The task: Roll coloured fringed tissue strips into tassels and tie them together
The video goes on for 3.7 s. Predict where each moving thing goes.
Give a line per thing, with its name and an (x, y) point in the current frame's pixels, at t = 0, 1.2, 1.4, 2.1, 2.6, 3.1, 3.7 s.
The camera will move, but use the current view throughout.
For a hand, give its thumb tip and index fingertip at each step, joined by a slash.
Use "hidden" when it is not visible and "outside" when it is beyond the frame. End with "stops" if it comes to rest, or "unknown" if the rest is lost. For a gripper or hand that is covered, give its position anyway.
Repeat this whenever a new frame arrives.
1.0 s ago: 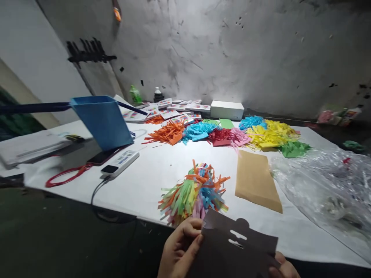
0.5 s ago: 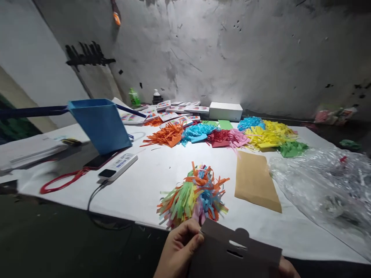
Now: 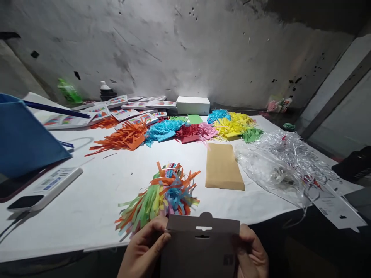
flat cardboard packaging box with hang tab: (201, 251) (197, 247) (193, 257) (190, 264) (190, 270) (188, 272) (191, 271)
left hand: (168, 231)/(167, 237) (173, 224)/(174, 228) (171, 234)/(180, 234) (185, 231)/(189, 229) (190, 225)/(195, 222) (183, 231)/(194, 223) (187, 235)/(196, 225)
right hand: (236, 238)/(233, 244) (226, 232)/(225, 217) (229, 244)/(220, 235) (207, 227)/(198, 215) (210, 223)/(206, 221) (213, 218)/(208, 220) (213, 223)/(208, 223)

